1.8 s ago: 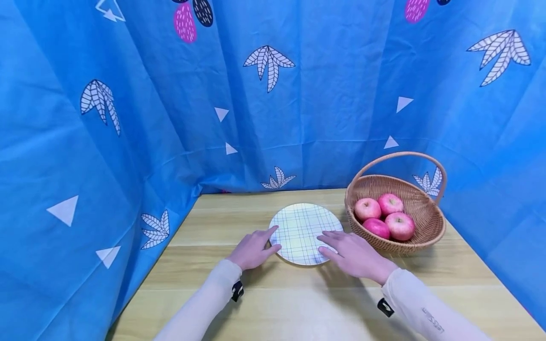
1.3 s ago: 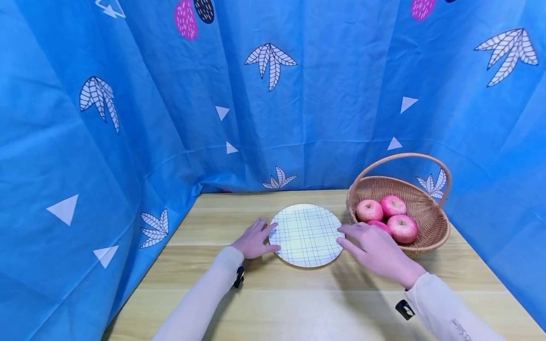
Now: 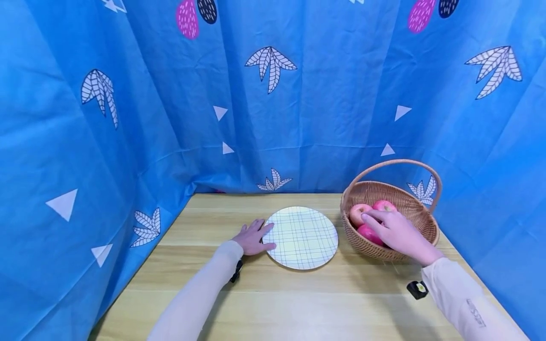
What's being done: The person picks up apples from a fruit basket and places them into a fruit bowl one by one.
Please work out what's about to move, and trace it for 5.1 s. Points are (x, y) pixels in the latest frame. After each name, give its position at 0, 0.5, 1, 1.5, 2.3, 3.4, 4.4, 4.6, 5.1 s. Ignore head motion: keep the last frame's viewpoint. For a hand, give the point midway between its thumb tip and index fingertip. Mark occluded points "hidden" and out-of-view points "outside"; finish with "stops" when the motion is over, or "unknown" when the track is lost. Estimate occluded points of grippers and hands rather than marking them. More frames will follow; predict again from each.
right hand: (359, 216) (363, 207) (365, 203) (366, 201) (374, 192) (365, 194) (365, 202) (370, 199) (377, 197)

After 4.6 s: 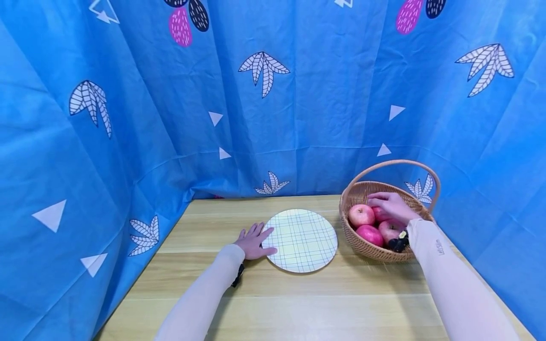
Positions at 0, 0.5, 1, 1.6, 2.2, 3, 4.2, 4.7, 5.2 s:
right hand: (366, 199) (374, 197) (376, 198) (376, 200) (377, 202) (376, 206) (371, 210) stops

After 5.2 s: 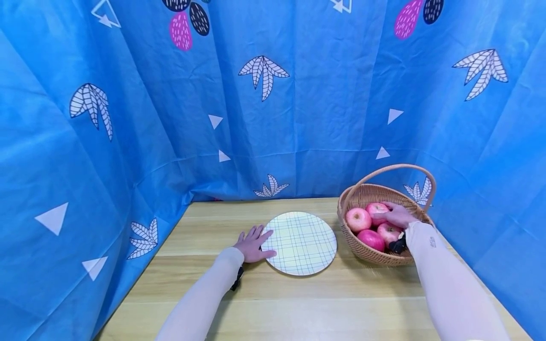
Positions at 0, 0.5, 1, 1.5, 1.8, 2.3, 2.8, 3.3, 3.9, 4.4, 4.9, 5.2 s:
red apple: (378, 213) (378, 213) (379, 210) (384, 209) (383, 208) (384, 205) (385, 207) (384, 206) (383, 209) (382, 214) (374, 222) (365, 224)
right hand: (370, 211) (371, 210) (373, 207) (377, 204) (376, 203) (380, 198) (381, 198) (381, 200) (382, 202) (378, 208) (369, 216) (359, 219)

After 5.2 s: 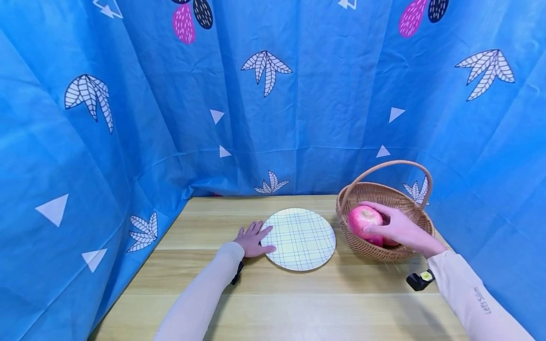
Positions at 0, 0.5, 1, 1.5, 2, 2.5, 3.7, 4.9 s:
red apple: (365, 222) (349, 224) (331, 227) (316, 227) (307, 223) (300, 219) (288, 218) (283, 218)
right hand: (360, 216) (342, 221) (323, 223) (308, 224) (299, 218) (294, 215) (282, 215) (278, 214)

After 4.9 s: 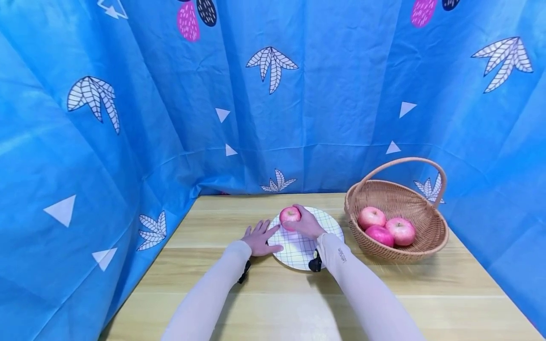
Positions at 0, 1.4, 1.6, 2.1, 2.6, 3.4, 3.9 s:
right hand: (285, 213) (287, 211) (290, 213) (300, 216) (312, 220) (333, 222) (347, 216)

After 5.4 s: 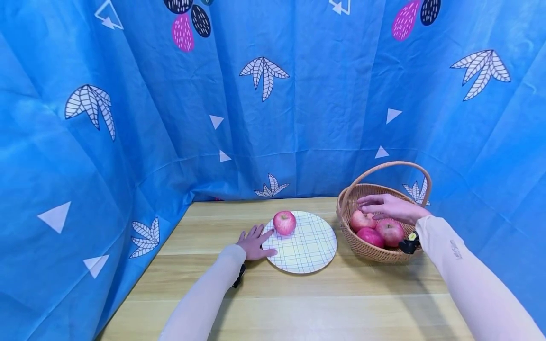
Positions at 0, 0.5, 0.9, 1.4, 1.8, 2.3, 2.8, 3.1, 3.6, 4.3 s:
right hand: (359, 207) (362, 205) (365, 203) (367, 205) (367, 209) (370, 216) (373, 223) (376, 224) (376, 224) (380, 228)

